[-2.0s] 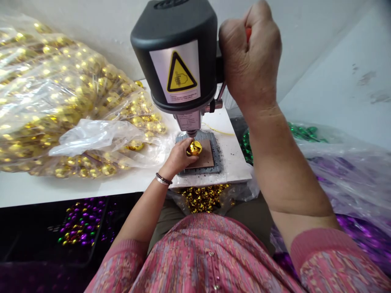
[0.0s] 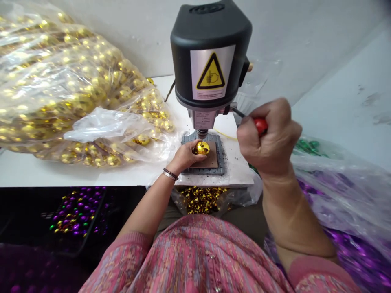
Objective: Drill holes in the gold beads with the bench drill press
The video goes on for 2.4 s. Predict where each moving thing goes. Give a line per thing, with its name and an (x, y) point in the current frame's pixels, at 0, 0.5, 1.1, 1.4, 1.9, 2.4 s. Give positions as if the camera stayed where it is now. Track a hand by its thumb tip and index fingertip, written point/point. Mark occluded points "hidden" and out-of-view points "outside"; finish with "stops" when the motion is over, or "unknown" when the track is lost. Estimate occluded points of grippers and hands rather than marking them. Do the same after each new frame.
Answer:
drill press lever with red knob: (259, 126) (251, 139) (262, 130) (271, 88) (272, 92) (267, 101)
clear bag of gold beads: (73, 91) (73, 91) (73, 91) (73, 91) (1, 98) (14, 95)
left hand: (205, 156)/(203, 142) (206, 157)/(204, 143) (206, 157)/(204, 142) (204, 162)/(204, 144) (133, 150)/(124, 145) (102, 133)/(107, 133)
right hand: (246, 117)/(250, 122) (241, 135)/(240, 134) (247, 120)/(246, 124) (263, 59)/(261, 81) (256, 76)/(257, 91) (250, 93)/(256, 104)

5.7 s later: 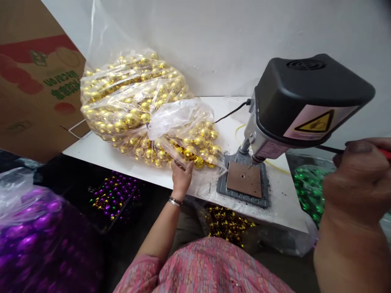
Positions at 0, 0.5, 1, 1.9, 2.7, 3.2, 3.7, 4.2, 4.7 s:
drill press lever with red knob: hidden (375, 156) (377, 158) (374, 158) (372, 156) (371, 159) (346, 179) (332, 184) (376, 150)
clear bag of gold beads: (142, 110) (141, 113) (150, 107) stops
large gold bead: hidden (192, 176) (196, 174) (225, 178) (242, 171) (244, 171) (245, 171) (245, 171) (244, 179)
left hand: (189, 162)/(177, 157) (175, 171)/(166, 161) (199, 177)/(192, 165) (229, 179)/(225, 169) (244, 179)/(242, 162) (248, 180)/(247, 165) (247, 181)/(247, 166) (247, 180)/(247, 166) (241, 189)/(248, 170)

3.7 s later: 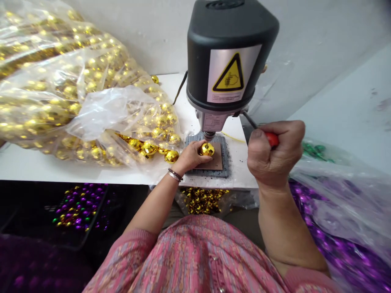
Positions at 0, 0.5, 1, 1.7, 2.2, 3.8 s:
drill press lever with red knob: (271, 139) (262, 147) (287, 106) (291, 110) (292, 110) (268, 143)
large gold bead: (172, 155) (172, 155) (172, 155) (171, 160) (196, 148) (207, 150)
left hand: (210, 158)/(209, 144) (210, 158)/(209, 144) (205, 167)/(209, 148) (172, 166)/(170, 153) (201, 151)/(193, 143) (210, 160)/(207, 144)
right hand: (256, 133)/(255, 135) (249, 142)/(249, 143) (286, 82)/(277, 100) (278, 101)/(273, 107) (278, 97)/(271, 108) (253, 135)/(254, 135)

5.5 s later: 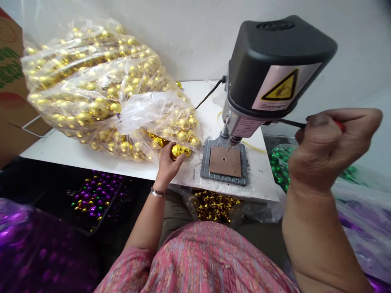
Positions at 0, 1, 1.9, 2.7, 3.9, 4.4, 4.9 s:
drill press lever with red knob: (335, 127) (344, 60) (321, 136) (303, 152) (341, 71) (341, 68) (335, 66)
large gold bead: (177, 151) (220, 154) (226, 154) (227, 155) (216, 183) hidden hidden
large gold bead: (186, 151) (186, 151) (186, 151) (186, 151) (186, 151) (187, 151) (209, 163)
left hand: (184, 153)/(177, 143) (222, 160)/(219, 147) (227, 164)/(227, 148) (227, 163)/(230, 152) (210, 181)/(213, 157) (191, 156)/(186, 150) (213, 170)/(206, 155)
right hand: (319, 117)/(310, 123) (324, 41)/(332, 64) (301, 126)/(306, 133) (289, 145)/(286, 145) (345, 44)/(336, 64) (338, 41)/(337, 62) (337, 39)/(335, 59)

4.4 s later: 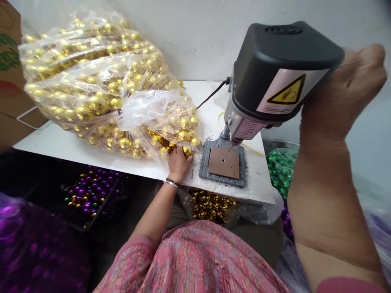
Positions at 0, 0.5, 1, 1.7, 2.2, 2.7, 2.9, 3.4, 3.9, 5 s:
drill press lever with red knob: (342, 77) (337, 75) (335, 72) (342, 67) (351, 110) (304, 157) (298, 160) (323, 141) (341, 78) (344, 71)
large gold bead: (187, 151) (208, 164) (208, 160) (225, 156) (226, 156) (226, 156) (226, 156) (227, 157) (213, 195) hidden
left hand: (190, 156)/(185, 150) (212, 171)/(206, 155) (209, 159)/(207, 156) (226, 163)/(223, 148) (227, 164)/(223, 147) (227, 165)/(225, 147) (228, 165)/(224, 147) (228, 165)/(226, 148) (202, 185)/(212, 167) (204, 159)/(203, 147)
right hand: (341, 51)/(339, 71) (339, 49)/(337, 68) (331, 50)/(338, 69) (327, 40)/(339, 67) (333, 94)/(333, 111) (291, 151)/(287, 149) (289, 152)/(286, 151) (326, 125)/(307, 134) (339, 56)/(329, 76) (338, 51)/(339, 69)

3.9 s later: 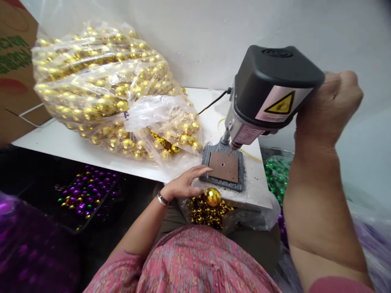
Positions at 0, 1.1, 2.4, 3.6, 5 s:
drill press lever with red knob: (329, 94) (331, 88) (338, 102) (280, 171) (329, 88)
large gold bead: hidden (203, 160) (225, 160) (226, 160) hidden
left hand: (202, 187)/(212, 170) (205, 162)/(204, 150) (227, 168)/(226, 153) (228, 169)/(228, 156) (197, 167)/(189, 154)
right hand: (327, 75)/(319, 91) (326, 71)/(327, 86) (327, 77)/(330, 100) (276, 163)/(274, 163) (320, 63)/(321, 85)

